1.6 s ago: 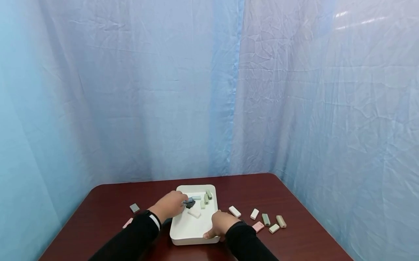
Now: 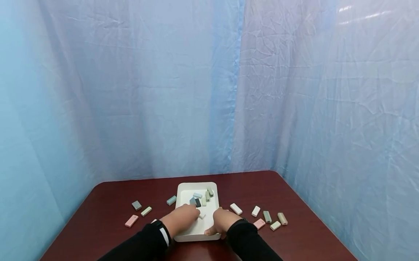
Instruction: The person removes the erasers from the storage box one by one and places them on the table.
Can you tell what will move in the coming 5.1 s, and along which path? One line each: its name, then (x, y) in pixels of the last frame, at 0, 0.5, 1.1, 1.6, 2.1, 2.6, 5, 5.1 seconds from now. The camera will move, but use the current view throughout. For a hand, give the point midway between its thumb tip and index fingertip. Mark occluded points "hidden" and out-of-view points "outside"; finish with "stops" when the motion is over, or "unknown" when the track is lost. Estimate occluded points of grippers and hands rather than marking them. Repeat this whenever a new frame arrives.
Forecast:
gray rectangular eraser: hidden (192, 209) (167, 209) hidden hidden hidden (159, 214) (159, 214)
left hand: (197, 220) (195, 211) (170, 210) (167, 211) (188, 202) (198, 213) (160, 200) (159, 199)

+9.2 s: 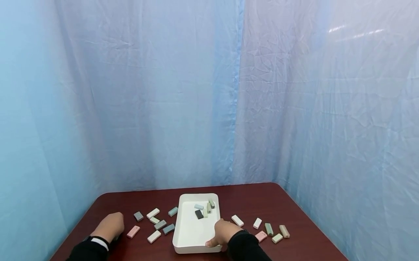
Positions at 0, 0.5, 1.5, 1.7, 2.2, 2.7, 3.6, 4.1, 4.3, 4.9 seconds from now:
dark charcoal eraser: (199, 215) (199, 215) (197, 220) (197, 221) hidden hidden hidden hidden (124, 219) (124, 219)

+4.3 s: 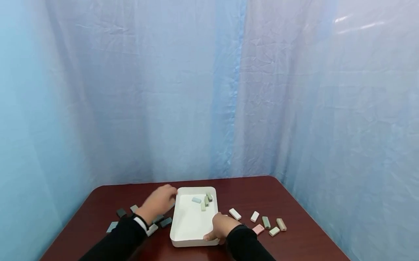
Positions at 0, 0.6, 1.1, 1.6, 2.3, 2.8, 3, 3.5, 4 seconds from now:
pale green eraser: (203, 207) (203, 207) (201, 214) hidden hidden hidden hidden hidden (159, 201)
left hand: (175, 198) (197, 213) (203, 219) (194, 228) (187, 217) unknown

